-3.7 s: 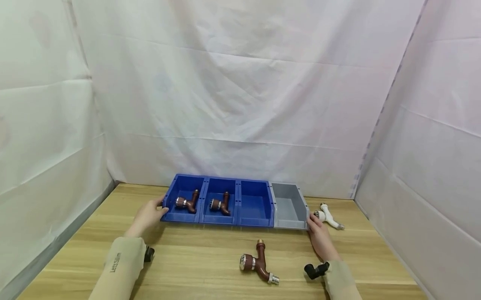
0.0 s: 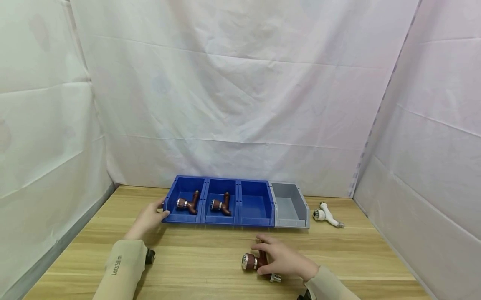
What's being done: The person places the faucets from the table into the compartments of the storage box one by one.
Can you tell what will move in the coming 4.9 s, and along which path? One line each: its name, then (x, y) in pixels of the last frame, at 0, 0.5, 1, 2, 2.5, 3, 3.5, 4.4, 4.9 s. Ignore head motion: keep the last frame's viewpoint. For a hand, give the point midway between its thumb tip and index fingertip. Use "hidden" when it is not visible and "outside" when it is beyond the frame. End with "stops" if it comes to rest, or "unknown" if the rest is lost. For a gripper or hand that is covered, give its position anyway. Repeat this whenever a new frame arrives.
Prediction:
right hand: (253, 262) (255, 267) (258, 273) (263, 274) (262, 276) (261, 275) (261, 274) (263, 272) (262, 270)

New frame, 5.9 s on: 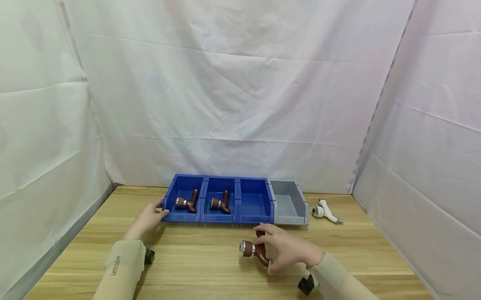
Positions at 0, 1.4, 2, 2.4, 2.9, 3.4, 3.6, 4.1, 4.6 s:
brown faucet with chrome trim: (259, 249) (260, 242) (260, 238) (261, 236) (261, 233) (261, 229) (261, 227) (261, 224) (260, 221)
right hand: (262, 261) (263, 253) (264, 249) (263, 247) (263, 243) (263, 238) (263, 237) (262, 234) (261, 231)

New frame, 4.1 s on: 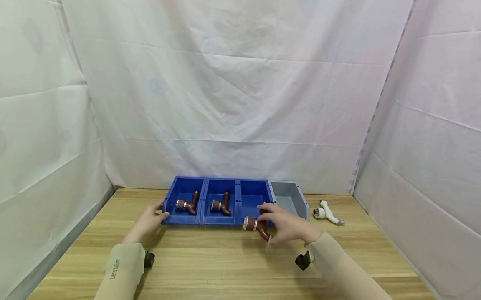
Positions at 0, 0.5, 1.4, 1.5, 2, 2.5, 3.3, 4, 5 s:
brown faucet with chrome trim: (262, 226) (261, 223) (260, 218) (260, 218) (261, 216) (261, 214) (260, 211) (259, 210) (260, 206)
right hand: (263, 235) (262, 232) (261, 228) (261, 228) (261, 226) (261, 224) (260, 220) (260, 218) (260, 214)

